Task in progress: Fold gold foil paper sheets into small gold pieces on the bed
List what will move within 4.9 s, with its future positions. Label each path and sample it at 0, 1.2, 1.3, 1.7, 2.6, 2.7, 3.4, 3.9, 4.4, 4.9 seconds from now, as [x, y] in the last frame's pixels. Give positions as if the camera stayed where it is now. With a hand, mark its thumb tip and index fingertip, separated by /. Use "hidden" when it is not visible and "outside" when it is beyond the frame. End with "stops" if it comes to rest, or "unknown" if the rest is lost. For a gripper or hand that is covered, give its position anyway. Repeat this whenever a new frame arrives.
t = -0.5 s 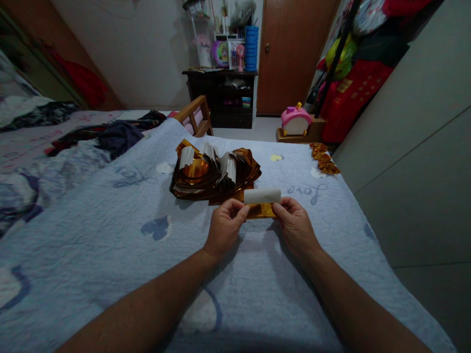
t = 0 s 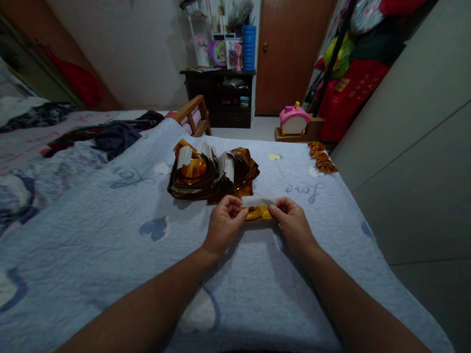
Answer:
gold foil paper sheet with white backing: [258, 208] [258, 220] [258, 220] [259, 222] [255, 221] [255, 221] [259, 221] stops
left hand: [249, 210]/[242, 207] [246, 221]/[255, 221] [246, 221]/[255, 221] [247, 222]/[256, 222] [248, 226]/[254, 228] [249, 225]/[254, 227] [251, 231]/[252, 227] stops
right hand: [268, 206]/[273, 209] [270, 217]/[264, 217] [269, 217]/[264, 217] [270, 217]/[266, 215] [257, 222]/[263, 220] [255, 223]/[262, 221] [262, 224]/[271, 206] [277, 223]/[280, 205] [253, 228]/[260, 198] [267, 228]/[267, 197]

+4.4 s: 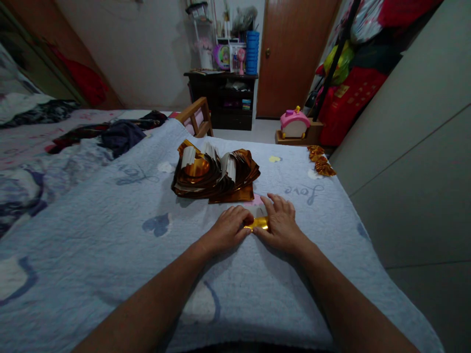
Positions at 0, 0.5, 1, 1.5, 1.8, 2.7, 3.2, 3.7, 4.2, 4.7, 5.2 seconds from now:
left hand: [252, 229]/[252, 225] [250, 229]/[252, 226] [251, 236]/[252, 227] [252, 234]/[256, 227] [249, 224]/[255, 224] [253, 226]/[255, 228] [253, 233]/[257, 235] [254, 232]/[257, 233] [253, 233]/[254, 236] stops
right hand: [253, 227]/[260, 198] [267, 228]/[266, 197] [273, 223]/[267, 210] [268, 229]/[262, 225] [268, 226]/[262, 223] [266, 230]/[265, 232] [262, 237]/[259, 237] [261, 236]/[258, 239] [262, 231]/[260, 238] [264, 229]/[264, 235] [264, 229]/[265, 235]

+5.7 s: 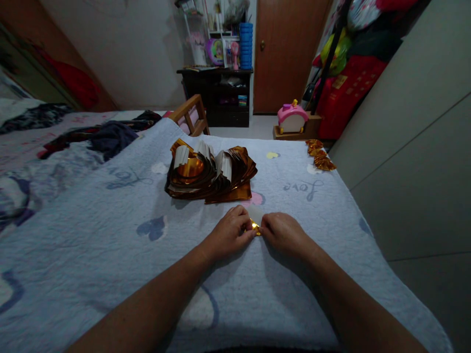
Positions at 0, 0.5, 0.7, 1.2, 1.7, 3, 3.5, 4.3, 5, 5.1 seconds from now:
left hand: [254, 231]/[251, 234] [253, 230]/[250, 234] [253, 230]/[250, 233] [253, 230]/[251, 231] [252, 229]/[252, 232] [252, 229]/[252, 231] [251, 229]/[252, 230] [242, 216]/[234, 216] [252, 223]/[249, 215] [254, 223]/[249, 213]
right hand: [261, 225]/[264, 233] [262, 225]/[264, 232] [262, 225]/[264, 232] [260, 224]/[262, 228] [261, 227]/[262, 228] [267, 232]/[257, 204] [262, 223]/[258, 203] [256, 230]/[257, 233] [254, 228]/[258, 191] [255, 227]/[254, 199]

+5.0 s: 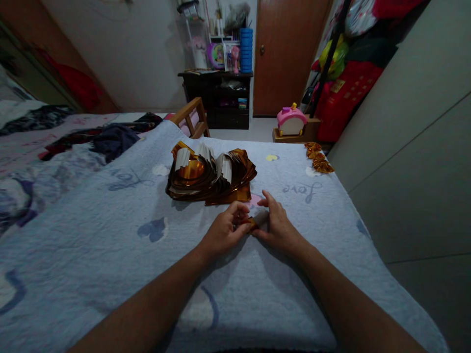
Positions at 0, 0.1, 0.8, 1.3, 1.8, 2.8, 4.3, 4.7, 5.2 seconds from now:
gold foil paper sheet with white backing: [255, 220] [255, 219] [259, 223] [255, 231] [252, 234] stops
left hand: [252, 225]/[248, 216] [253, 225]/[249, 215] [256, 227]/[258, 215] [253, 224]/[251, 209] [248, 222]/[249, 221] [251, 224]/[252, 223] stops
right hand: [253, 230]/[258, 193] [254, 229]/[254, 201] [259, 220]/[260, 202] [264, 219]/[266, 224] [264, 222]/[262, 222] [261, 223]/[257, 225] [265, 225]/[261, 227] [262, 225]/[258, 231] [262, 228]/[257, 233]

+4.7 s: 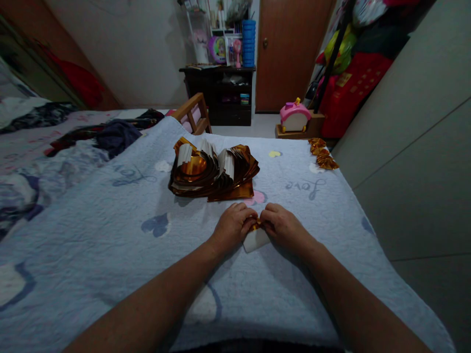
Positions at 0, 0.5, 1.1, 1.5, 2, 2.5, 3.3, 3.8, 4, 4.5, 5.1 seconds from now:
right hand: [265, 221]/[261, 227] [264, 224]/[259, 229] [265, 224]/[259, 230] [265, 224]/[258, 229] [266, 225]/[258, 229] [268, 224]/[259, 229] [280, 225]/[261, 228] [276, 220]/[264, 222] [265, 214]/[258, 203] [259, 214]/[256, 195] [273, 219]/[266, 196]

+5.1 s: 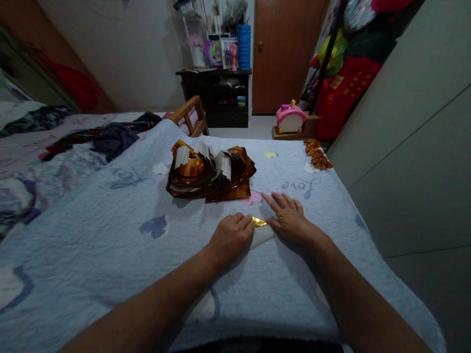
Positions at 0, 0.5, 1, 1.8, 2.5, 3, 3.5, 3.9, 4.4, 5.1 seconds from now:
left hand: [251, 229]/[253, 228] [251, 223]/[256, 221] [250, 225]/[256, 212] [255, 218]/[252, 228] [252, 218]/[255, 220] [248, 218]/[253, 217] [249, 224]/[256, 222] stops
right hand: [270, 218]/[263, 197] [263, 217]/[264, 221] [261, 224]/[265, 226] [252, 226]/[258, 232] [255, 222]/[260, 220] [259, 229]/[257, 230] [257, 243]/[249, 237] [264, 235]/[251, 228] [259, 230]/[250, 228] [258, 229]/[250, 225]

